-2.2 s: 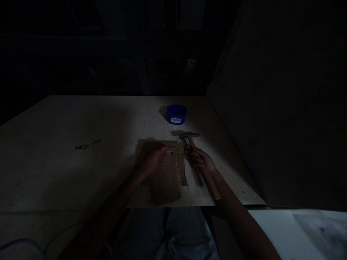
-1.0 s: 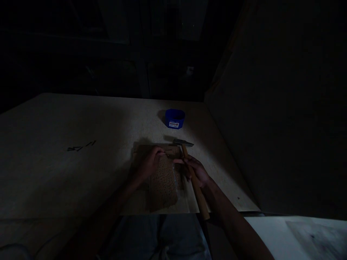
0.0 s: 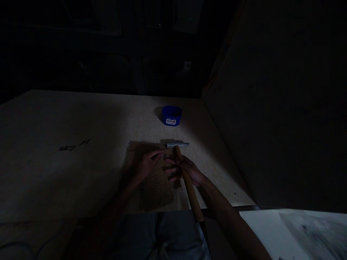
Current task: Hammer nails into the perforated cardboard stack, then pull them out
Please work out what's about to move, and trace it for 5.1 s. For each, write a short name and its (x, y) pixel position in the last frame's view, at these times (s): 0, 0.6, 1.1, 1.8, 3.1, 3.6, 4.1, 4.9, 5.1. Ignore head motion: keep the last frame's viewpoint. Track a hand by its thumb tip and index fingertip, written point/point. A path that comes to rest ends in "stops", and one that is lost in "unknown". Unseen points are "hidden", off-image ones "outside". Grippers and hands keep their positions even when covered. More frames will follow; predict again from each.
wooden-handled hammer: (186, 178) (186, 177) (186, 178) (181, 176) (179, 178) (183, 173) (178, 172) (185, 177) (189, 178)
right hand: (176, 161)/(176, 160) (176, 160)/(176, 160) (175, 162)/(176, 160) (175, 174)/(170, 166) (172, 173)/(168, 167) (174, 158)/(172, 158) (168, 157)/(166, 154) (176, 169)/(174, 164) (177, 167)/(174, 162)

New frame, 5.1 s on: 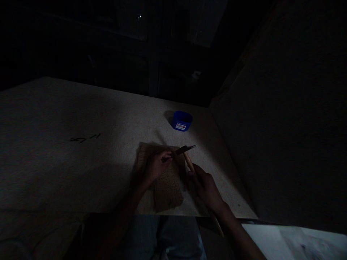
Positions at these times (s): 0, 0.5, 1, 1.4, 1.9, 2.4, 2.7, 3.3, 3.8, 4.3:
wooden-handled hammer: (199, 184) (202, 182) (200, 169) (199, 170) (198, 169) (198, 169) (197, 168) (193, 171) stops
small dark nail: (99, 135) (99, 135) (99, 135) (99, 135) (119, 140) (144, 146) (161, 151) (171, 156) stops
left hand: (170, 159)/(172, 154) (170, 159)/(172, 154) (171, 163)/(171, 150) (124, 143)/(123, 137) (98, 136)/(99, 137) unknown
right hand: (188, 172)/(184, 166) (192, 168)/(188, 164) (194, 154)/(189, 151) (197, 154)/(192, 151) (198, 154)/(193, 150) (196, 153)/(192, 151) (195, 155)/(190, 151) (188, 159)/(183, 154) stops

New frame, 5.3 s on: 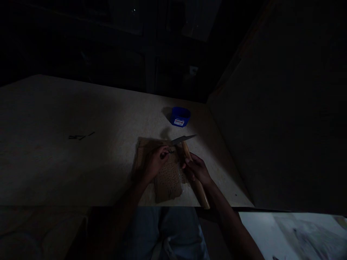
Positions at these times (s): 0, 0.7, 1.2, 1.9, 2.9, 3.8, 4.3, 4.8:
wooden-handled hammer: (194, 170) (193, 176) (192, 178) (193, 176) (196, 164) (199, 167) stops
left hand: (168, 154)/(169, 147) (167, 156)/(168, 146) (167, 155)/(169, 150) (168, 154)/(169, 149) (170, 154)/(172, 149) (132, 146)/(132, 134) (78, 141)/(80, 141) (94, 140)/(95, 138)
right hand: (186, 159)/(182, 156) (182, 168)/(178, 158) (180, 168)/(175, 159) (181, 166)/(176, 158) (190, 151)/(187, 147) stops

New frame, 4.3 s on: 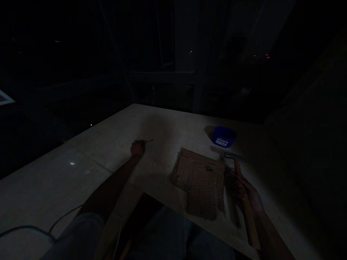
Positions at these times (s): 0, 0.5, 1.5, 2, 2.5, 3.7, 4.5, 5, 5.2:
wooden-handled hammer: (243, 196) (243, 196) (239, 195) (234, 197) (235, 197) (240, 202) (229, 203) stops
small dark nail: hidden (152, 142) (202, 161) (205, 166) stops
left hand: (144, 143)/(145, 144) (153, 144)/(154, 143) (204, 162)/(201, 160) (204, 167)/(206, 167) stops
right hand: (236, 177)/(233, 171) (234, 177)/(230, 170) (231, 176)/(225, 169) (222, 179)/(219, 174) (221, 180)/(218, 174) (227, 185)/(222, 180) (216, 185)/(210, 181) stops

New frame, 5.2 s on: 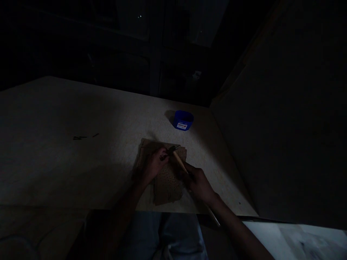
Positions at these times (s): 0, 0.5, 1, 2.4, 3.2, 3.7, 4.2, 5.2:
small dark nail: hidden hidden hidden hidden hidden hidden (72, 144) (132, 141)
left hand: (168, 157)/(169, 153) (168, 156)/(169, 152) (167, 157)/(168, 154) (167, 154)/(170, 153) (102, 143)/(100, 135) (79, 141)/(78, 141) (70, 147)/(75, 146) (127, 139)/(131, 142)
right hand: (181, 170)/(175, 168) (182, 168)/(176, 162) (179, 171)/(173, 167) (185, 162)/(182, 158) (190, 161)/(186, 155) stops

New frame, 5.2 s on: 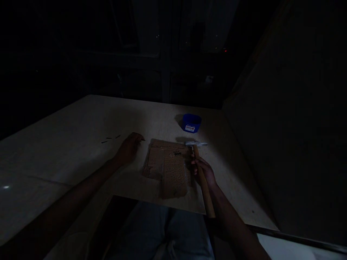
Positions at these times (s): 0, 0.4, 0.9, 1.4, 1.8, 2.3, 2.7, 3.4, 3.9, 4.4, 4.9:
wooden-handled hammer: (202, 176) (202, 176) (201, 176) (201, 176) (200, 176) (200, 176) (201, 176) (198, 176) (197, 177) (193, 181) (193, 180)
small dark nail: (144, 141) (170, 150) (174, 151) (173, 152) stops
left hand: (139, 138)/(143, 141) (168, 152)/(171, 153) (171, 153)/(177, 154) (173, 153)/(176, 151) (173, 153)/(176, 152) (173, 154)/(176, 151) (173, 155)/(176, 153) (174, 156)/(177, 153) (174, 157)/(175, 149) stops
right hand: (195, 160)/(193, 156) (194, 160)/(191, 155) (193, 160)/(190, 156) (193, 160)/(190, 156) (193, 160)/(190, 156) (192, 160)/(190, 156) (192, 160)/(190, 156) (191, 161)/(189, 157) (188, 164)/(187, 166) (180, 169)/(176, 165) (182, 168)/(178, 164)

